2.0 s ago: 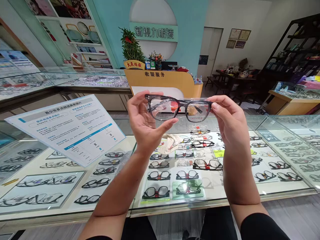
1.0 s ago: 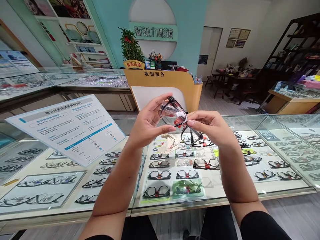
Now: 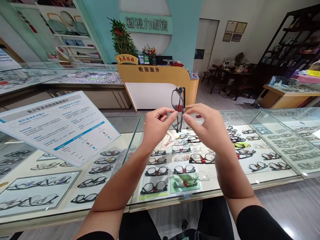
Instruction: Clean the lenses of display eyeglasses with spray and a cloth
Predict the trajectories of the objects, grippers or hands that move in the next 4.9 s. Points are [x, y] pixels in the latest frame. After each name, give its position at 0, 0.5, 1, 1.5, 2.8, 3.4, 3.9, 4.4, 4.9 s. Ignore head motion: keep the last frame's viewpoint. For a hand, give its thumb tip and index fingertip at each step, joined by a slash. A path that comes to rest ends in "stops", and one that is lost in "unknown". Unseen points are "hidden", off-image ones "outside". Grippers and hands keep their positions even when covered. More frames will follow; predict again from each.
gray translucent-framed eyeglasses: [179, 109] [202, 135] [203, 145] [197, 148] stops
black-framed eyeglasses with red tag: [195, 139] [195, 139] [195, 139] [202, 137] [174, 105] [169, 102] [172, 102] [170, 101] [167, 99]
left hand: [178, 113]/[177, 115] [197, 139]/[196, 140] [204, 146]/[199, 147] [201, 138]/[198, 137] [172, 106]/[168, 109] [172, 106]/[169, 107] [174, 104]/[171, 105] [170, 102]/[168, 104] [167, 100]/[164, 103]
right hand: [183, 114]/[187, 122] [228, 109]/[232, 124] [220, 112]/[227, 124] [220, 111]/[226, 124] [196, 99]/[196, 118] [169, 109]/[179, 108] [175, 108]/[183, 108] [180, 104]/[188, 105] [182, 109]/[183, 114]

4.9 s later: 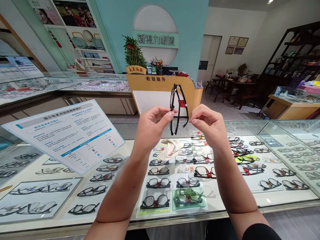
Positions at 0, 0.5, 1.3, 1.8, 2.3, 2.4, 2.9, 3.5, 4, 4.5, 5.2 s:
black-framed eyeglasses with red tag: [176, 110] [167, 105] [175, 111] [181, 115] [178, 112] [177, 111] [163, 102] [176, 112] [184, 114] [187, 113] [184, 121]
left hand: [176, 112]/[173, 113] [169, 107]/[166, 109] [175, 113]/[173, 116] [183, 118]/[178, 120] [178, 114]/[176, 115] [177, 113]/[175, 114] [166, 104]/[163, 107] [178, 113]/[175, 115] [183, 116]/[185, 117] [177, 116]/[174, 113] [176, 126]/[177, 129]
right hand: [191, 120]/[192, 126] [183, 123]/[184, 129] [202, 113]/[204, 119] [181, 117]/[184, 112] [187, 114]/[199, 90] [188, 114]/[199, 90] [190, 119]/[193, 97] [194, 113]/[195, 117] [175, 127]/[176, 123] [180, 124]/[178, 119] [181, 132]/[182, 132]

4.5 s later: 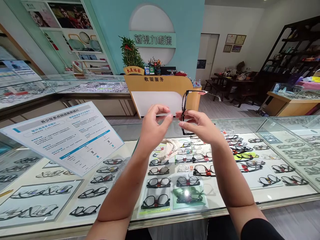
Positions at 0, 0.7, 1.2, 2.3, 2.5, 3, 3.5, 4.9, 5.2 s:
black-framed eyeglasses with red tag: [184, 113] [181, 121] [180, 124] [186, 119] [187, 123] [184, 137] [178, 141] [180, 139] [181, 138]
small spray bottle: hidden hidden hidden hidden [152, 141] [152, 141] [154, 141] [158, 143] [146, 138]
left hand: [174, 115]/[171, 113] [174, 125]/[175, 129] [171, 130]/[174, 132] [163, 118]/[162, 124] [154, 121]/[152, 129] [153, 136]/[147, 134] [152, 132]/[157, 141] [163, 140]/[161, 144] [151, 139]/[149, 135]
right hand: [177, 124]/[175, 119] [179, 132]/[179, 131] [179, 135]/[180, 134] [182, 131]/[177, 129] [182, 133]/[177, 132] [180, 142]/[175, 138] [177, 145]/[171, 145] [181, 139]/[173, 142] [183, 137]/[175, 141]

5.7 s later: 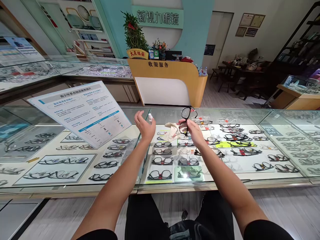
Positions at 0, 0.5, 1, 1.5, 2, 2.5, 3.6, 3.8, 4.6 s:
black-framed eyeglasses with red tag: [185, 121] [186, 120] [186, 120] [182, 123] [179, 125] [175, 129] stops
cream cleaning cloth: [173, 130] [173, 130] [170, 129] [168, 127] [168, 125] [165, 124] [170, 119] [169, 119] [170, 123]
left hand: [153, 120]/[147, 113] [174, 141]/[173, 140] [167, 123]/[166, 123] [166, 116]/[165, 120] [168, 119]/[167, 121] [167, 117]/[164, 119] [172, 124]/[174, 120] [173, 124]/[170, 114] [174, 123]/[171, 125]
right hand: [186, 119]/[179, 123] [187, 118]/[179, 121] [187, 119]/[179, 122] [183, 122]/[175, 126] [180, 124]/[173, 130] [175, 128]/[169, 135] [174, 129]/[171, 137] [174, 129]/[171, 138] [174, 130]/[170, 139]

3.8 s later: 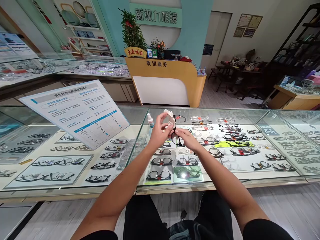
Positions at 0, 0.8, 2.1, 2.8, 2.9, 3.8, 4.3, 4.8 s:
black-framed eyeglasses with red tag: [174, 130] [174, 131] [174, 132] [176, 132] [176, 132] [177, 132] [174, 134] [183, 123]
cream cleaning cloth: [169, 119] [170, 124] hidden [171, 125] [171, 125] [170, 128] stops
left hand: [173, 124]/[169, 114] [174, 123]/[170, 125] unknown
right hand: [174, 129]/[171, 138] [173, 131]/[169, 139] [174, 131]/[171, 140] [176, 130]/[172, 139] [176, 130]/[172, 139] [177, 131]/[174, 141] [173, 133]/[169, 143] [185, 122]/[176, 127]

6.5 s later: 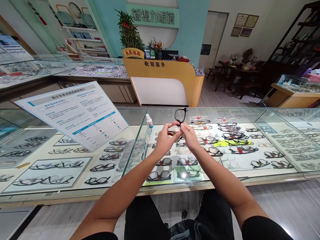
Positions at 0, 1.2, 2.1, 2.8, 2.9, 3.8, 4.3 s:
black-framed eyeglasses with red tag: [180, 123] [179, 124] [180, 124] [177, 126] [175, 127] [174, 129] [183, 122]
cream cleaning cloth: [175, 133] [178, 135] [176, 132] [166, 128] [165, 130] [161, 124] [165, 131]
left hand: [182, 132]/[177, 125] [176, 126]/[176, 133] [182, 129]/[180, 128] [161, 116]/[167, 123] [163, 117]/[167, 126] [163, 116]/[162, 120] [169, 127]/[165, 134]
right hand: [180, 123]/[173, 126] [180, 123]/[172, 125] [180, 122]/[173, 124] [179, 124]/[173, 130] [177, 125]/[172, 132] [175, 127]/[169, 135] [186, 119]/[180, 127]

